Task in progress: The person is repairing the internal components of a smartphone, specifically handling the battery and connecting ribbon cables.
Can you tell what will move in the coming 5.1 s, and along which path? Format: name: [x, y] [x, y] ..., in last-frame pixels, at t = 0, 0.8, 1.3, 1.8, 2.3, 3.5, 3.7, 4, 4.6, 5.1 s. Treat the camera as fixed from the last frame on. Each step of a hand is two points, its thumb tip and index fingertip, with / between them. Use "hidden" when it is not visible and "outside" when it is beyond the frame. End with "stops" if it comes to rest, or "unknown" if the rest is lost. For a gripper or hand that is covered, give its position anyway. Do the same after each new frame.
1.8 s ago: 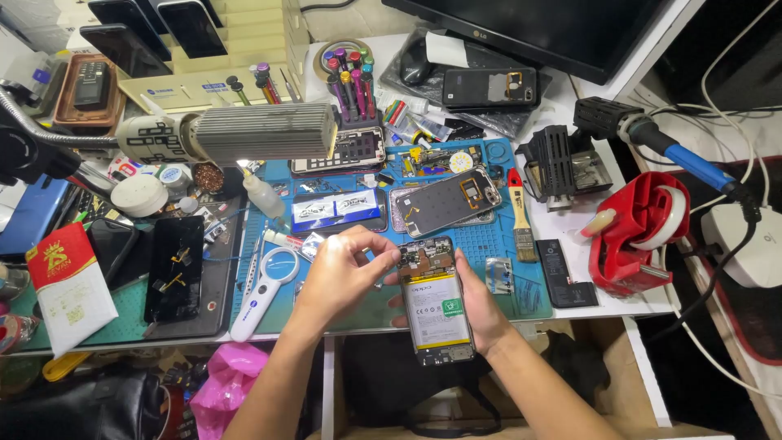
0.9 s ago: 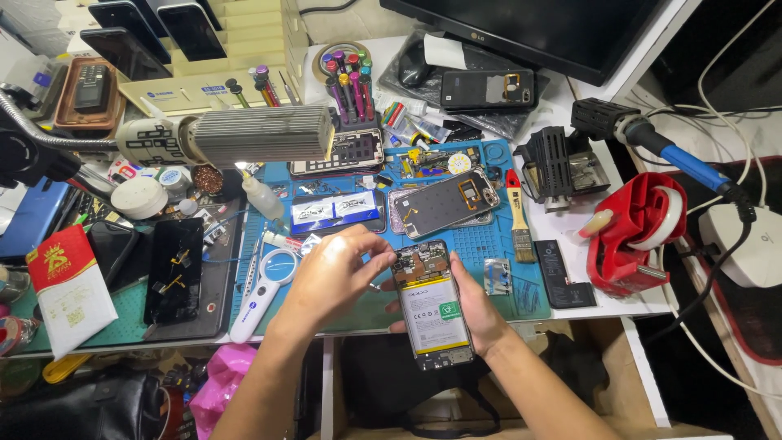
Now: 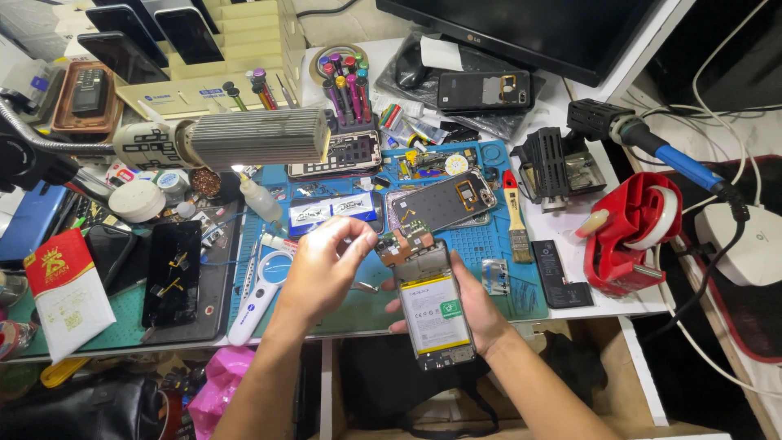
opened smartphone with exposed battery: [434, 308] [513, 254] [506, 256] [502, 258] [433, 291] [479, 232] [460, 242] [445, 256] [483, 241] [475, 241]
phone motherboard with copper shields: [404, 243] [430, 175] [427, 183] stops
left hand: [373, 236]/[370, 243] [406, 167]/[405, 175] [404, 176]/[403, 182] [399, 165]/[400, 171] [397, 317]/[425, 311] [394, 332]/[405, 307] [332, 325]/[359, 289] [351, 284]/[358, 278] [352, 288]/[351, 290] [340, 277]/[346, 277]
right hand: [452, 250]/[398, 259] [552, 217]/[505, 199] [541, 217]/[497, 200] [539, 218]/[496, 202] [470, 246]/[407, 243] [484, 242]/[480, 209] [461, 249]/[464, 216] [443, 262]/[453, 229] [484, 242]/[498, 216] [476, 242]/[488, 217]

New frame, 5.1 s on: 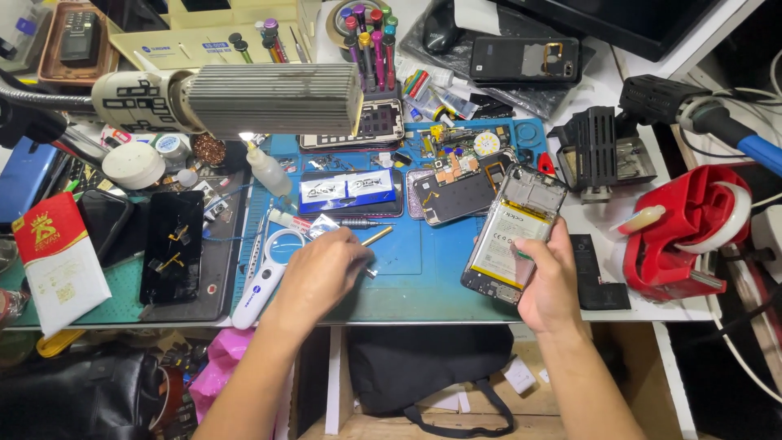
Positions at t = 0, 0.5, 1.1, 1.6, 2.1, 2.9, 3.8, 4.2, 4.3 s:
opened smartphone with exposed battery: [513, 235] [523, 234] [518, 234] [516, 235] [494, 240] stops
left hand: [358, 265]/[366, 265] [426, 193]/[429, 192] [426, 192]/[432, 188] [433, 197]/[431, 195] [426, 193]/[427, 191] [424, 194]/[440, 198] [422, 193]/[419, 186] [431, 191]/[428, 191] [432, 192]/[428, 192]
right hand: [515, 236]/[530, 208] [525, 233]/[539, 206] [518, 235]/[530, 203] [519, 233]/[531, 202] [512, 246]/[501, 206] [522, 244]/[505, 205] stops

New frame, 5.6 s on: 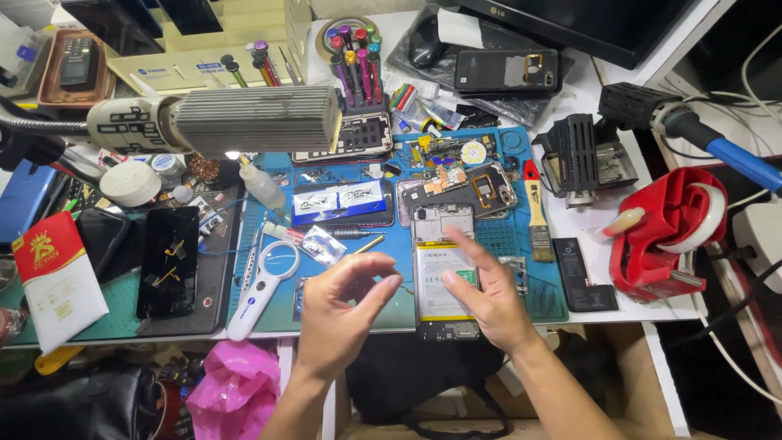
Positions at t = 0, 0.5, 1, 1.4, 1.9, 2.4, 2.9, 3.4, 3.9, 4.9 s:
tiny phone button part: hidden [432, 280] [432, 282] [425, 293] [424, 295] [430, 292] [436, 285] [431, 285] [422, 296] [437, 284]
left hand: [397, 279]/[395, 270] [430, 283]/[408, 249] [388, 258]/[388, 244] [409, 256]/[402, 248] [407, 267]/[398, 265] [418, 259]/[403, 264] [373, 231]/[391, 226] [354, 286]/[408, 256] [334, 276]/[383, 269] [377, 298]/[379, 296]
right hand: [447, 277]/[446, 231] [434, 295]/[430, 287] [436, 289]/[436, 288] [430, 302]/[430, 294] [427, 308]/[425, 299] [434, 299]/[432, 295] [440, 292]/[441, 290] [435, 290]/[433, 288] [427, 300]/[427, 298] [442, 288]/[439, 285]

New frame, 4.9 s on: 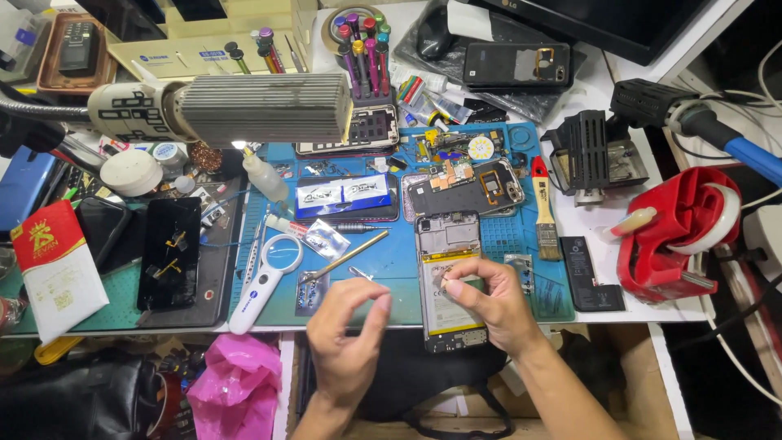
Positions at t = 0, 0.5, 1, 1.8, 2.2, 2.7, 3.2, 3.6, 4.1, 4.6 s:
opened smartphone with exposed battery: [451, 279] [453, 276] [453, 276] [455, 280] [445, 284] [444, 285] [443, 286] [442, 287] [454, 296] [464, 292]
tiny phone button part: [444, 282] [442, 280] [441, 276] [410, 267] [409, 269] hidden hidden hidden hidden hidden
left hand: [383, 296]/[385, 294] [440, 289]/[438, 278] [436, 282]/[440, 282] [406, 273]/[408, 276] [409, 270]/[406, 274] [406, 269]/[405, 273] [405, 271]/[403, 283] [405, 272]/[403, 284] [424, 281]/[422, 293] [438, 285]/[437, 291]
right hand: [449, 287]/[446, 283] [449, 285]/[446, 281] [445, 285]/[442, 283] [458, 284]/[448, 279] [441, 298]/[448, 310] [441, 301]/[445, 314] [442, 301]/[444, 309] [444, 297]/[453, 291] [444, 283]/[467, 222] [446, 281]/[471, 248]

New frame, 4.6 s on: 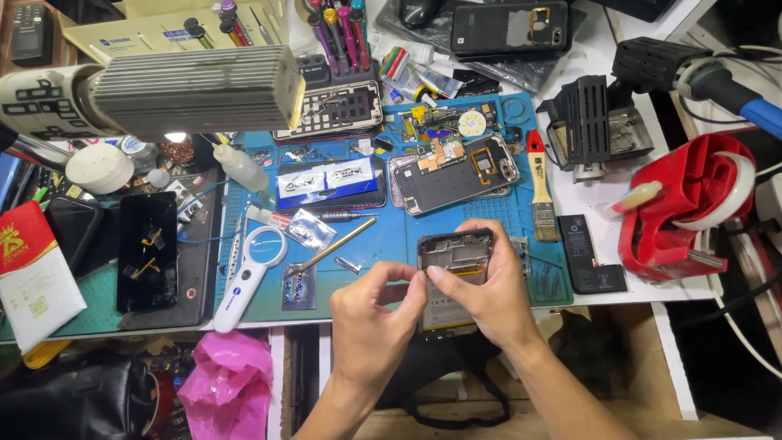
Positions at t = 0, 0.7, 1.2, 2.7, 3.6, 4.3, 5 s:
opened smartphone with exposed battery: [452, 282] [459, 279] [459, 279] [430, 290] [428, 295] [433, 291] [444, 292]
left hand: [421, 278]/[421, 284] [423, 274]/[423, 277] [426, 273]/[422, 275] [390, 273]/[394, 258] [388, 278]/[390, 276] [399, 288]/[400, 263] [423, 290]/[419, 270]
right hand: [432, 272]/[458, 234] [438, 261]/[464, 234] [438, 262]/[463, 236] [421, 280]/[434, 240] [417, 294]/[433, 248] [423, 285]/[441, 246] [429, 272]/[448, 244]

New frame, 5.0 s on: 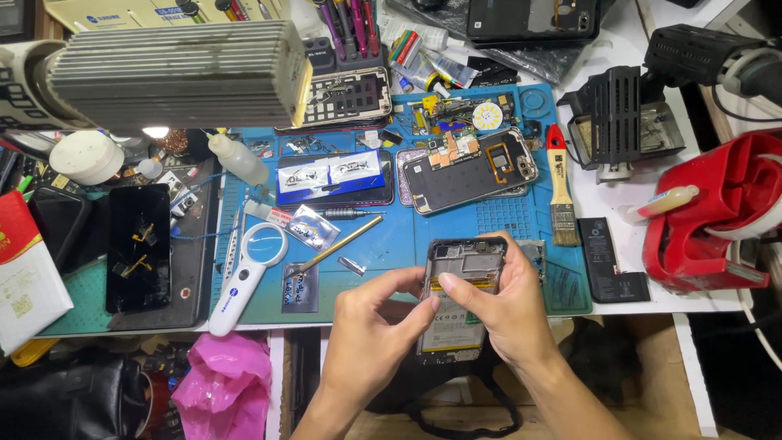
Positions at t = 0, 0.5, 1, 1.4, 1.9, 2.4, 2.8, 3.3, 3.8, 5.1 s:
opened smartphone with exposed battery: [458, 301] [457, 297] [458, 295] [444, 304] [443, 303] [446, 302] [454, 292] [442, 293] [427, 325] [430, 327]
left hand: [436, 299]/[432, 276] [422, 290]/[420, 270] [425, 292]/[423, 276] [412, 292]/[413, 278] [409, 287]/[412, 284] [412, 281]/[416, 284] [427, 315]/[426, 290] [413, 306]/[425, 284] [405, 324]/[419, 309] [407, 329]/[419, 314]
right hand: [443, 279]/[463, 249] [444, 276]/[466, 250] [442, 288]/[475, 251] [431, 297]/[459, 251] [428, 301]/[455, 257] [432, 295]/[458, 253] [446, 274]/[473, 235] [455, 267]/[475, 235] [442, 289]/[442, 276] [443, 286]/[442, 283]

